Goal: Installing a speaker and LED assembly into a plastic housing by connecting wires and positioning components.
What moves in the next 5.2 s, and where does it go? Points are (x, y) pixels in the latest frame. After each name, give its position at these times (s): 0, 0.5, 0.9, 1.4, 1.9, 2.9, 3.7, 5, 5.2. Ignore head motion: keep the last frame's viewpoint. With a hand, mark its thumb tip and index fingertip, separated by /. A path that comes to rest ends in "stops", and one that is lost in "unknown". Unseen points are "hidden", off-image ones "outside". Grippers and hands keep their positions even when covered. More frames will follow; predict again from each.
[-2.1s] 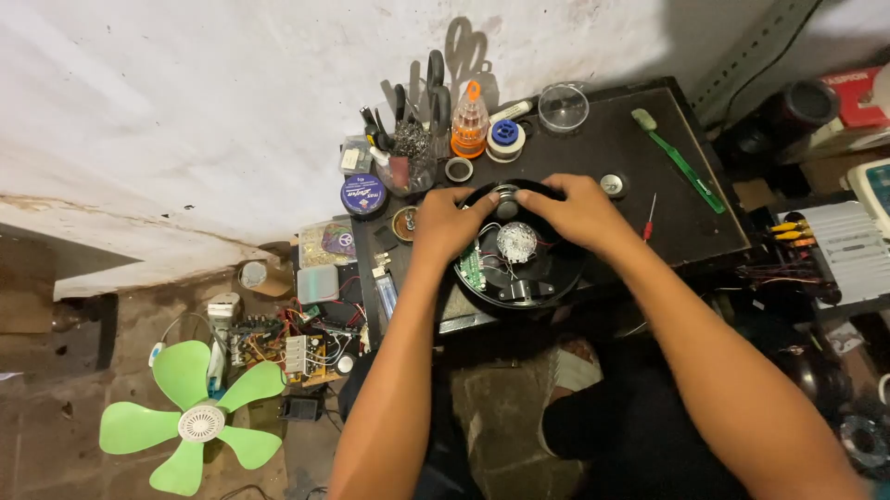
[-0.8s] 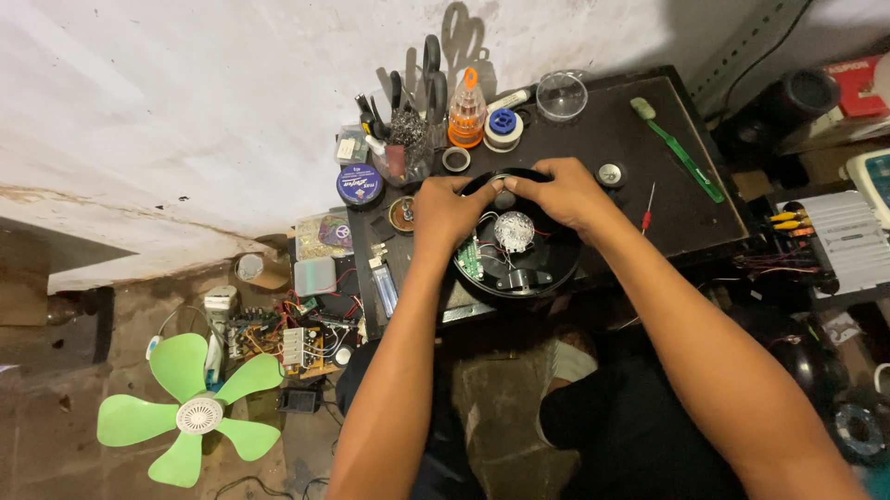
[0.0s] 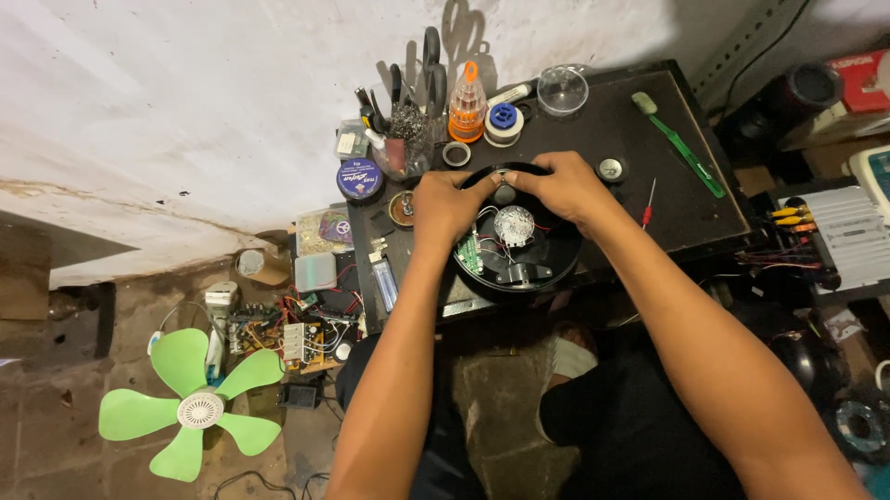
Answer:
round black plastic housing: (515, 232) (516, 231) (515, 232) (515, 230) (513, 231) (511, 229) (511, 243) (510, 254) (509, 253)
black plastic speaker bracket: hidden hidden hidden hidden hidden hidden (618, 194) (603, 178) (583, 177)
left hand: (495, 176)/(488, 180) (496, 177)/(488, 178) (494, 178)/(488, 178) (493, 175)/(486, 175) (492, 177)/(486, 179) (496, 175)/(479, 174) (488, 188)/(484, 176) (477, 193)/(483, 183) (478, 193)/(480, 187)
right hand: (511, 176)/(525, 184) (511, 176)/(525, 185) (514, 173)/(526, 182) (513, 173)/(527, 185) (511, 170)/(526, 185) (552, 151)/(558, 145) (736, 343)/(737, 332) (618, 196)/(619, 188) (600, 189)/(600, 181)

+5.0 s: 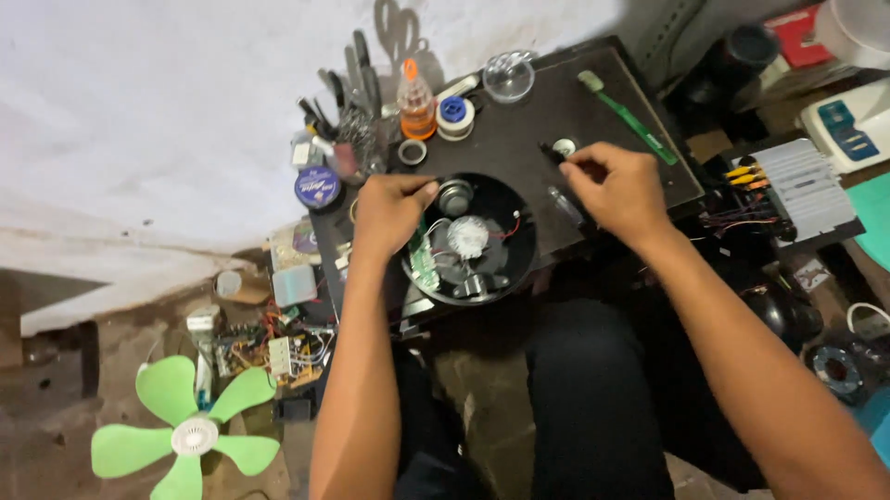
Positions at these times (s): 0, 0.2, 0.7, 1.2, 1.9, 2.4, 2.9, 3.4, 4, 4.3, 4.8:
black plastic speaker bracket: (553, 154) (528, 155) (466, 152) (457, 151) (461, 162) (454, 160) (447, 189) (442, 190) (444, 192) (455, 187) (457, 186)
left hand: (431, 182)/(436, 172) (432, 183)/(434, 176) (426, 173)/(432, 168) (460, 176)/(453, 138) (458, 158)/(455, 150) (438, 156)/(437, 151) (411, 170)/(413, 163) (410, 175)/(414, 163) (445, 198)/(447, 180) stops
right hand: (569, 170)/(569, 162) (545, 164)/(544, 156) (475, 152)/(474, 145) (456, 157)/(458, 149) (461, 158)/(468, 162) (465, 164)/(462, 150) (458, 187)/(450, 178) (452, 191)/(450, 185) (453, 190)/(453, 186) (491, 145)/(489, 142) (577, 144)/(573, 138)

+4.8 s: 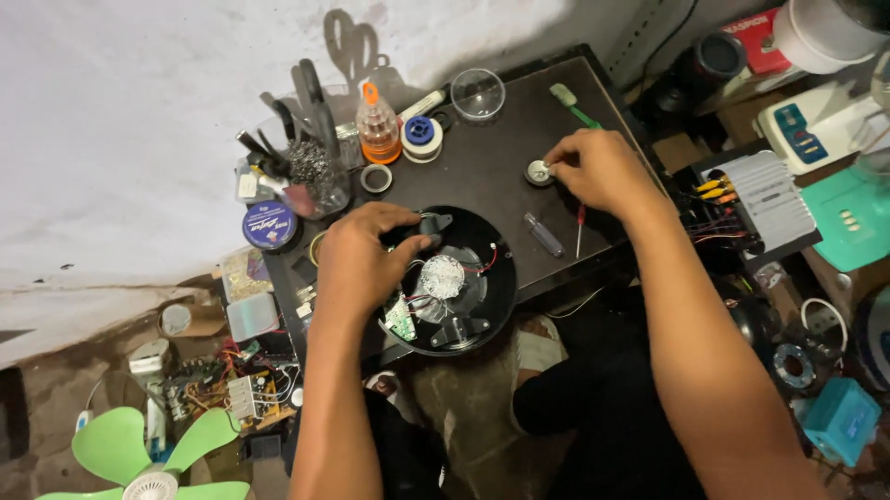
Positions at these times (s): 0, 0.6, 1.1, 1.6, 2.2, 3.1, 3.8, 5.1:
round silver-topped magnet holding screws: (540, 172) (538, 172) (540, 169) (502, 163) (447, 224) (446, 224) (448, 235) (446, 245)
left hand: (422, 240)/(420, 219) (422, 239)/(419, 217) (422, 241)/(421, 215) (422, 228)/(417, 207) (426, 215)/(444, 184) (430, 213)/(446, 187) (429, 216)/(453, 193) (440, 220)/(468, 207)
right hand: (556, 169)/(551, 163) (552, 171)/(552, 167) (540, 190)/(539, 151) (496, 188)/(494, 135) (444, 237)/(451, 190) (465, 214)/(452, 206) (459, 218)/(455, 204) (451, 224)/(456, 221)

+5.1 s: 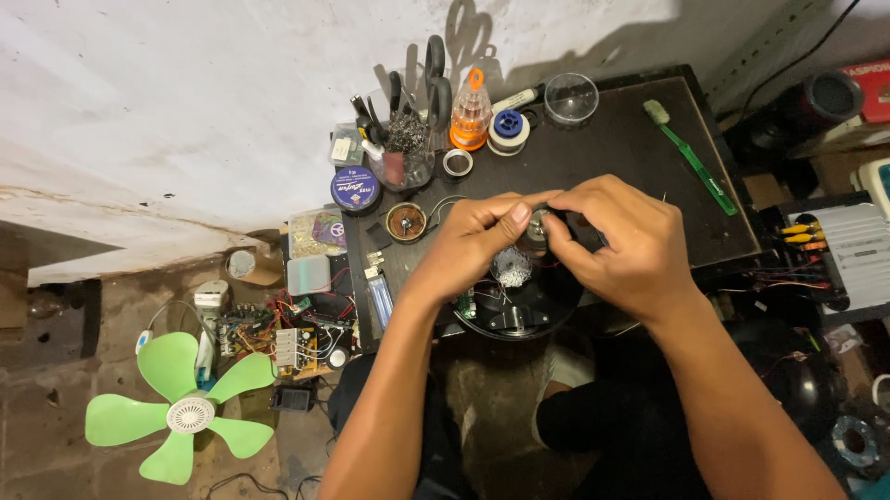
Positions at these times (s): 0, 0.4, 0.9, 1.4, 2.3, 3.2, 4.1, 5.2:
round silver-topped magnet holding screws: (537, 226) (538, 226) (532, 239) (527, 241) (530, 240) (527, 246) (533, 233) (542, 220)
left hand: (534, 203)/(560, 196) (528, 200)/(556, 197) (533, 201)/(538, 252) (529, 196)/(525, 259) (530, 198)/(521, 260) (533, 201)/(526, 262) (521, 201)/(551, 213) (524, 196)/(559, 188)
right hand: (545, 208)/(551, 206) (556, 206)/(547, 210) (546, 216)/(545, 228) (537, 229)/(545, 230) (544, 218)/(543, 224) (533, 228)/(537, 230) (591, 204)/(609, 208) (592, 216)/(587, 193)

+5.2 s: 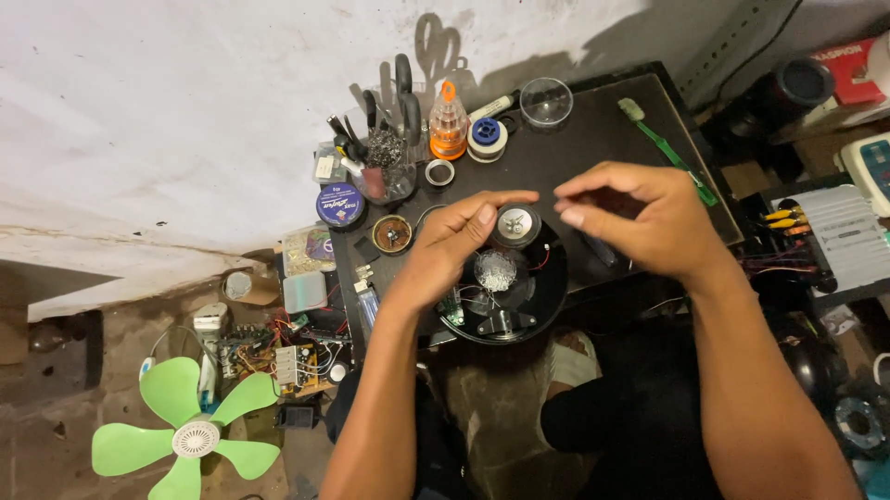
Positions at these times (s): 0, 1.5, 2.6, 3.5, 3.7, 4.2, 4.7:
round silver-topped magnet holding screws: (516, 225) (513, 220) (530, 233) stops
left hand: (495, 203)/(531, 193) (504, 209)/(518, 186) (524, 233)/(518, 229) (515, 225)/(515, 223) (520, 226)/(523, 223) (526, 227)/(523, 231) (516, 228)/(522, 223)
right hand: (565, 217)/(559, 196) (509, 243)/(513, 192) (528, 259)/(522, 210) (527, 264)/(520, 212) (528, 265)/(523, 211) stops

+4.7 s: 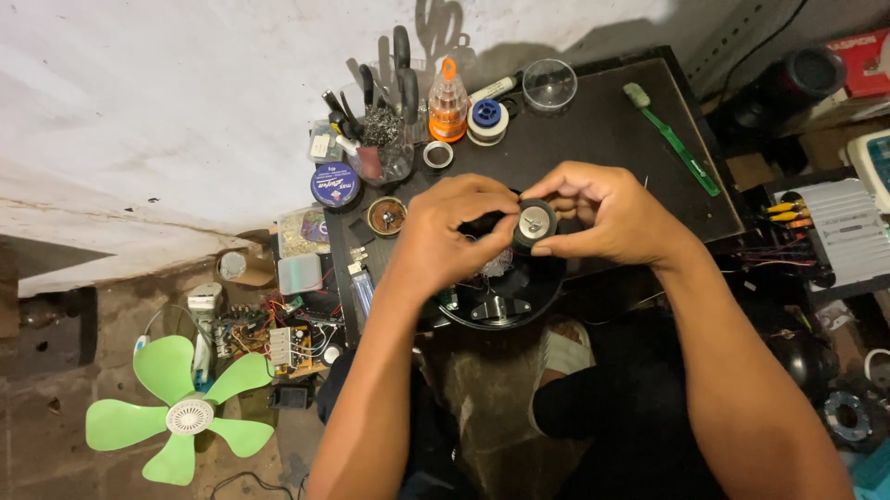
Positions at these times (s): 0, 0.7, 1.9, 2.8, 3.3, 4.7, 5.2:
round silver-topped magnet holding screws: (534, 222) (571, 188) (597, 160) (597, 170) (597, 176) hidden hidden
small silver screw: hidden (517, 222) (498, 187) (483, 184) (489, 185) (524, 234) (513, 232)
left hand: (517, 215)/(524, 210) (519, 232)/(511, 216) (502, 198)/(492, 170) (488, 192)/(475, 162) (496, 189)/(483, 157) (533, 240)/(524, 191) (523, 236)/(516, 187)
right hand: (535, 254)/(526, 197) (569, 219)/(560, 160) (583, 183)/(600, 140) (585, 193)/(587, 190) (560, 180)/(568, 173) (533, 223)/(530, 217) (526, 224)/(526, 219)

